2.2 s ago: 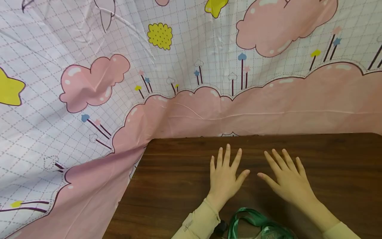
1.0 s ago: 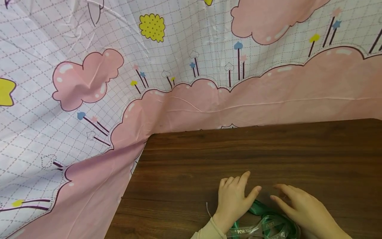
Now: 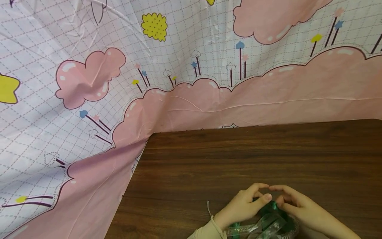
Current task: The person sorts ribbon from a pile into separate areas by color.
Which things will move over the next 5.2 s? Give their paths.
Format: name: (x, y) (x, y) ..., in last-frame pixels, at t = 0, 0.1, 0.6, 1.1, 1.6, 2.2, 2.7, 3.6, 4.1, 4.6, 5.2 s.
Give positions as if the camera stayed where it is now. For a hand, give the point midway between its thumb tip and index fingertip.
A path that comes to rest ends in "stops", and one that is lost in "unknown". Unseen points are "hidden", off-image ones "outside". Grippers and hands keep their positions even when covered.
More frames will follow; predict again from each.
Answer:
green satin ribbon: (273, 206) (273, 206) (271, 205) (271, 198) (272, 197) (277, 193) (275, 188) (274, 176) (275, 166) (268, 156) (264, 156)
left hand: (270, 189) (270, 189) (261, 185) (242, 170) (238, 168) (233, 165) (220, 162) (203, 159) (197, 154) (205, 145) (214, 146)
right hand: (274, 195) (275, 194) (277, 193) (284, 192) (283, 192) (289, 189) (303, 185) (334, 172) (351, 159) (336, 143) (313, 141)

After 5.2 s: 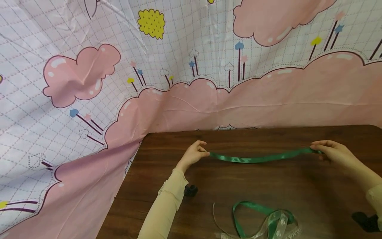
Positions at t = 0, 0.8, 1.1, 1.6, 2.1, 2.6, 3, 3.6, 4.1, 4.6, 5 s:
green satin ribbon: (264, 209) (264, 209) (264, 209) (264, 209) (264, 209) (264, 209) (258, 205) (256, 206) (260, 197) (258, 198) (259, 201)
left hand: (211, 147) (210, 145) (212, 142) (226, 149) (244, 173) (246, 192) (244, 193) (246, 190) (233, 183) (225, 183) (232, 188)
right hand: (310, 144) (326, 139) (306, 138) (281, 154) (262, 172) (257, 183) (258, 186) (254, 191) (259, 190) (266, 187) (261, 188)

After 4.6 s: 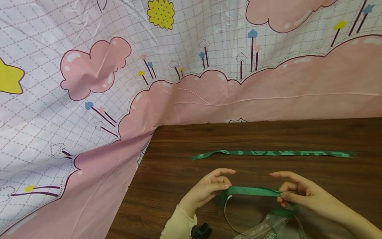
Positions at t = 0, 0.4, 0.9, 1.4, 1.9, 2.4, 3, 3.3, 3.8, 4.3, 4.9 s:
green satin ribbon: (269, 193) (268, 195) (274, 192) (280, 186) (278, 182) (276, 178) (275, 181) stops
left hand: (235, 177) (242, 182) (242, 184) (222, 173) (206, 167) (199, 166) stops
right hand: (278, 182) (272, 183) (276, 181) (290, 177) (300, 174) (308, 171) (312, 170) (314, 170) (309, 177) (307, 183) (316, 175)

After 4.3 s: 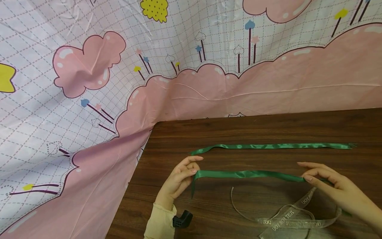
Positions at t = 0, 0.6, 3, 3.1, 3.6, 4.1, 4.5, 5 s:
green satin ribbon: (267, 174) (269, 175) (276, 147) (276, 148) (274, 145) (271, 145) stops
left hand: (202, 164) (199, 163) (196, 143) (197, 140) (201, 136) (202, 136) (202, 138) (195, 139)
right hand: (305, 176) (314, 168) (357, 132) (356, 133) (346, 128) (335, 130) (334, 131) (352, 127)

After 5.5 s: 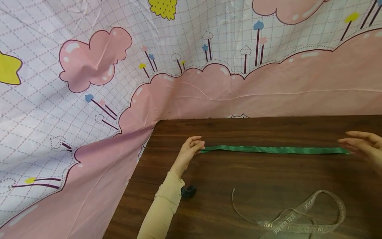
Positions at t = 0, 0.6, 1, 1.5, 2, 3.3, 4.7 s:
sheer ribbon with gold motifs: (282, 214) (282, 214) (282, 214) (282, 214) (282, 214) (280, 203) (290, 175)
left hand: (204, 139) (229, 148) (248, 160) (264, 181) (272, 195) (265, 190) (223, 165)
right hand: (348, 136) (320, 160) (313, 172) (301, 186) (290, 202) (293, 194) (350, 164)

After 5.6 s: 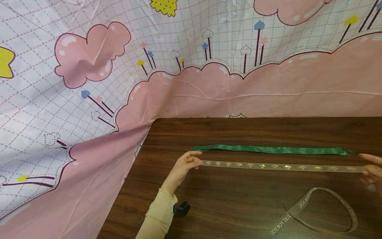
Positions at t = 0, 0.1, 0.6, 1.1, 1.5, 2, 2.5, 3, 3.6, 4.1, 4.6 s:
sheer ribbon with gold motifs: (284, 167) (283, 167) (283, 165) (281, 168) (278, 171) (277, 173) (274, 173) stops
sheer "JUST FOR YOU" ribbon: (316, 189) (316, 189) (316, 189) (316, 189) (316, 189) (316, 189) (316, 189) (316, 189) (296, 194) (282, 199) (279, 196)
left hand: (204, 157) (203, 157) (201, 156) (201, 156) (202, 157) (201, 157) (199, 152) (221, 165) (245, 177) (273, 193) (266, 190)
right hand: (363, 157) (364, 157) (368, 158) (366, 163) (365, 163) (370, 164) (367, 163) (332, 182) (300, 186) (284, 186) (293, 179)

